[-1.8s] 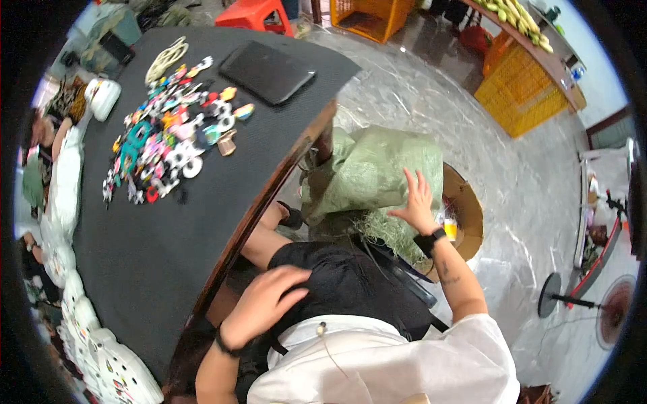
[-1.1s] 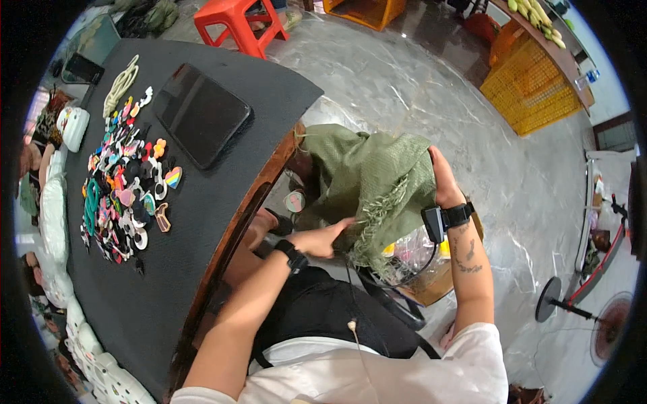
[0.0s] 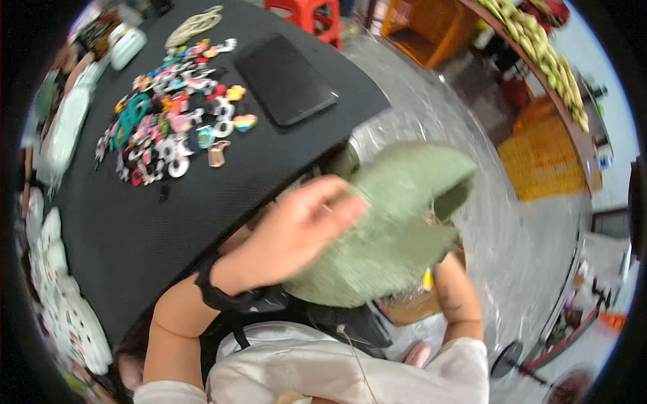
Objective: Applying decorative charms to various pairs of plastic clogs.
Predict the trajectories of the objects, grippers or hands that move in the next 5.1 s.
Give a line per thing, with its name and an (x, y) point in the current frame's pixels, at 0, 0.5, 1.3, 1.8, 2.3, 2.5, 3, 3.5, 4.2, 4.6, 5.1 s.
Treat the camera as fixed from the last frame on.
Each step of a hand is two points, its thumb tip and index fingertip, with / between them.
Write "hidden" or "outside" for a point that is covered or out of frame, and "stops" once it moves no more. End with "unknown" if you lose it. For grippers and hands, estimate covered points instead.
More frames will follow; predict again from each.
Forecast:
green woven sack: (384, 227) (291, 268) (277, 251) (402, 179) (381, 203) (375, 229) (366, 191) (342, 213) (289, 260) stops
blue clog with basketball charm: hidden hidden hidden hidden hidden (444, 203) (514, 113) hidden (75, 257) (75, 255) (86, 254)
blue clog with yellow flip-flop charm: hidden hidden hidden hidden (396, 266) (432, 257) (501, 218) (150, 349) (117, 292) (112, 288) (164, 305)
clear plastic bag: hidden hidden hidden hidden (392, 273) (440, 233) (516, 158) (143, 248) (126, 263) (126, 266) (118, 257)
left hand: (360, 204)/(357, 211) (273, 300)/(272, 285) (254, 238)/(247, 236) (382, 203)/(386, 183) (413, 184)/(405, 152) (375, 228)/(371, 195) (395, 217)/(400, 196) (175, 333)/(184, 288) (115, 317)/(122, 298) (117, 317)/(124, 297) (87, 323)/(78, 283)
right hand: (409, 204)/(406, 194) (251, 170)/(244, 165) (278, 214)/(275, 210) (381, 215)/(383, 210) (427, 300)/(407, 298) (492, 240)/(489, 219) unknown

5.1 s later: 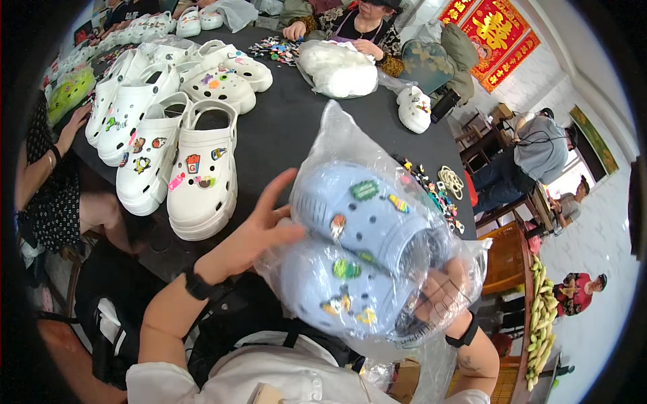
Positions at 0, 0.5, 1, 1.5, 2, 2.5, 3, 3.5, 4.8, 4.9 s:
blue clog with basketball charm: (369, 212) (421, 267) (535, 211) (337, 231) (316, 215) stops
blue clog with yellow flip-flop charm: (349, 293) (413, 329) (522, 270) (401, 244) (369, 222) stops
clear plastic bag: (369, 242) (315, 227) (341, 196) (276, 214) (281, 189) stops
teal-handled scissors: (431, 207) (431, 207) (431, 207) (431, 207) (431, 207) (431, 207) (433, 211) (422, 192) (437, 222) (433, 232)
thin plastic tag fastener: hidden hidden hidden hidden hidden hidden hidden (361, 143) (338, 135) (375, 137)
left hand: (295, 223)/(290, 176) (232, 158)/(238, 145) (261, 203)/(265, 185) (257, 260)/(256, 238) (324, 305)/(329, 240) (311, 227)/(320, 193) (347, 166)/(340, 163) (352, 133)/(351, 136) (334, 127)/(323, 128) (337, 128)/(327, 122)
right hand: (410, 291)/(412, 274) (463, 321)/(464, 307) (556, 283)/(562, 267) (417, 206)/(399, 198) (398, 218)/(407, 172) (422, 244)/(423, 231) (435, 219)/(442, 211) (406, 216)/(430, 178) (430, 231)/(437, 219) (423, 236)/(433, 223)

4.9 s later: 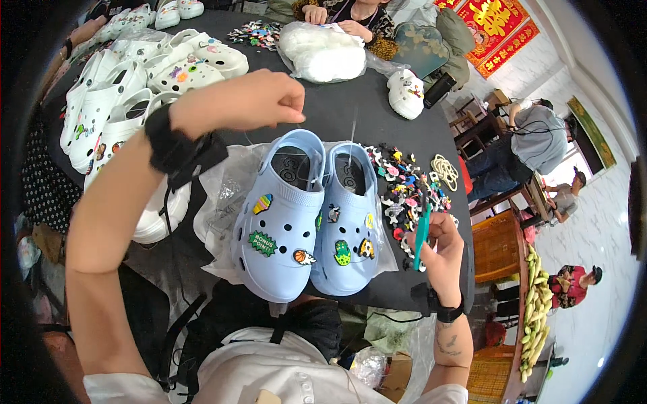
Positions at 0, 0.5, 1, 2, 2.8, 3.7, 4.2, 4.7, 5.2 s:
blue clog with basketball charm: (283, 217) (283, 217) (283, 217) (283, 217) (283, 217) (283, 217) (290, 190) (288, 191) (290, 198)
teal-handled scissors: (423, 232) (426, 248) (417, 242) (411, 214) (419, 251) stops
thin plastic tag fastener: (354, 126) (363, 136) hidden hidden hidden hidden hidden hidden hidden
pink and white charm: hidden hidden hidden hidden hidden hidden hidden (445, 221) (380, 243)
left hand: (307, 118)/(297, 110) (372, 120)/(372, 117) unknown
right hand: (410, 238)/(422, 223) (410, 254)/(428, 237) (400, 245)/(418, 230) (389, 222)/(411, 203) (375, 382)/(373, 375) (436, 363)/(430, 371) (443, 237)/(444, 233) (443, 224)/(447, 220) (386, 248)/(384, 235)

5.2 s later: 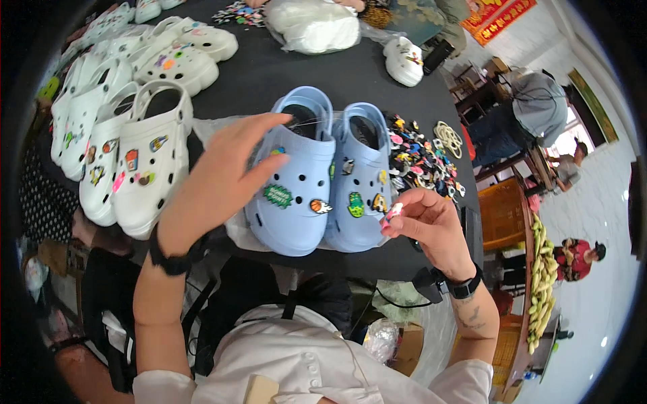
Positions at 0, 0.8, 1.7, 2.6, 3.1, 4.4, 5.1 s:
blue clog with basketball charm: (295, 174) (292, 212) (287, 214) (290, 199) (299, 202) stops
blue clog with yellow flip-flop charm: (361, 180) (361, 180) (361, 180) (361, 180) (364, 195) stops
pink and white charm: (390, 215) (315, 221) (311, 219) (299, 225) (308, 202) stops
small white patterned charm: hidden hidden hidden hidden (435, 231) (384, 197) (378, 200)
left hand: (284, 170)/(288, 140) (323, 208)/(291, 203) (318, 203)/(290, 203) (309, 222)/(296, 197) (383, 182)/(373, 146) (386, 189)/(367, 188) (384, 189)/(350, 181)
right hand: (397, 220)/(395, 206) (332, 226)/(334, 216) (318, 222)/(337, 172) (391, 239)/(410, 200) (436, 237)/(435, 229) (388, 200)/(389, 195) (376, 200)/(391, 154)

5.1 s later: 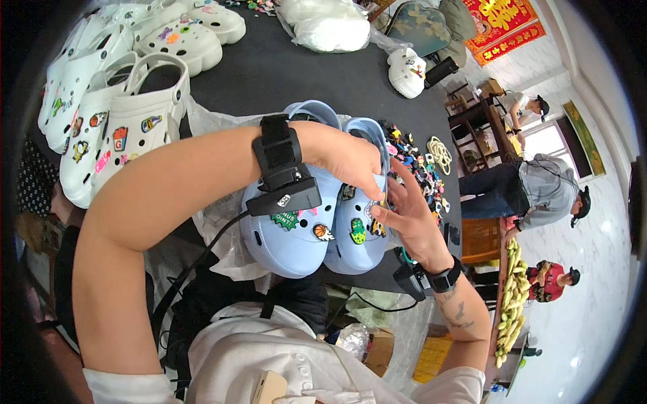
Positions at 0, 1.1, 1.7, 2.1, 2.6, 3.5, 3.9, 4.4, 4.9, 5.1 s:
blue clog with basketball charm: (295, 207) (329, 181) (348, 158) (372, 132) (372, 132) (372, 132) (326, 179) stops
blue clog with yellow flip-flop charm: (359, 207) (377, 218) stops
clear plastic bag: (227, 227) (136, 150) (354, 194) (303, 192) (341, 201) (395, 169) (352, 116) (358, 134) (347, 118) (345, 123)
pink and white charm: (311, 211) (346, 189) hidden hidden hidden hidden (340, 196) (343, 194) hidden hidden
left hand: (382, 200)/(347, 188) (39, 183)/(44, 146) (266, 141)/(280, 122) (302, 283)/(315, 255) (303, 224)/(342, 200) (359, 245)/(360, 170) (327, 240)/(345, 203) (326, 237)/(348, 204) unknown
right hand: (372, 211)/(389, 165) (373, 179)/(377, 175) (334, 249)/(342, 184) (346, 266)/(330, 223) (388, 198)/(392, 168) (398, 166)/(391, 128) (367, 128)/(360, 106) (360, 158)/(337, 138) (354, 147)/(350, 125) (341, 142)/(349, 139)

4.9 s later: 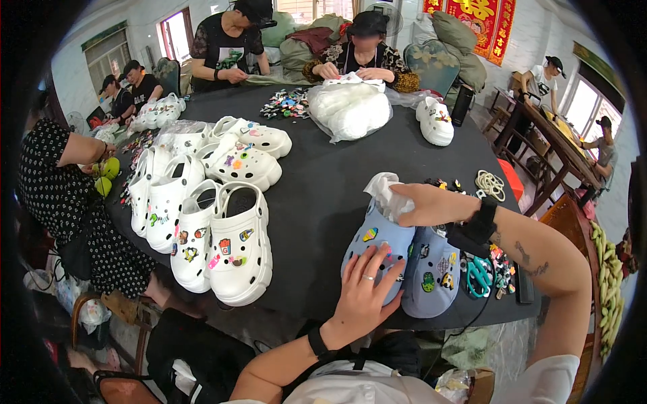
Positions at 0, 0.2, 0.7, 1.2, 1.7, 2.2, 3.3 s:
blue clog with basketball charm: (383, 248) (383, 248) (380, 246) (382, 246) (309, 243) (296, 241) (275, 231)
blue clog with yellow flip-flop charm: (433, 268) (433, 268) (433, 268) (431, 257) (371, 242) (351, 233) (327, 228)
clear plastic bag: (388, 195) (389, 199) (392, 209) (390, 211) (320, 202) (298, 197) (284, 190)
pink and white charm: hidden hidden hidden (382, 251) (312, 243) (301, 236) (279, 226)
small white patterned charm: hidden hidden hidden (441, 264) (399, 254) (355, 242) (327, 231)
right hand: (399, 216)/(394, 198) (389, 216)/(398, 209) (383, 208)/(396, 194) (423, 230)/(424, 208) (380, 268)/(376, 228) (365, 276)/(371, 202) (406, 314)/(410, 274)

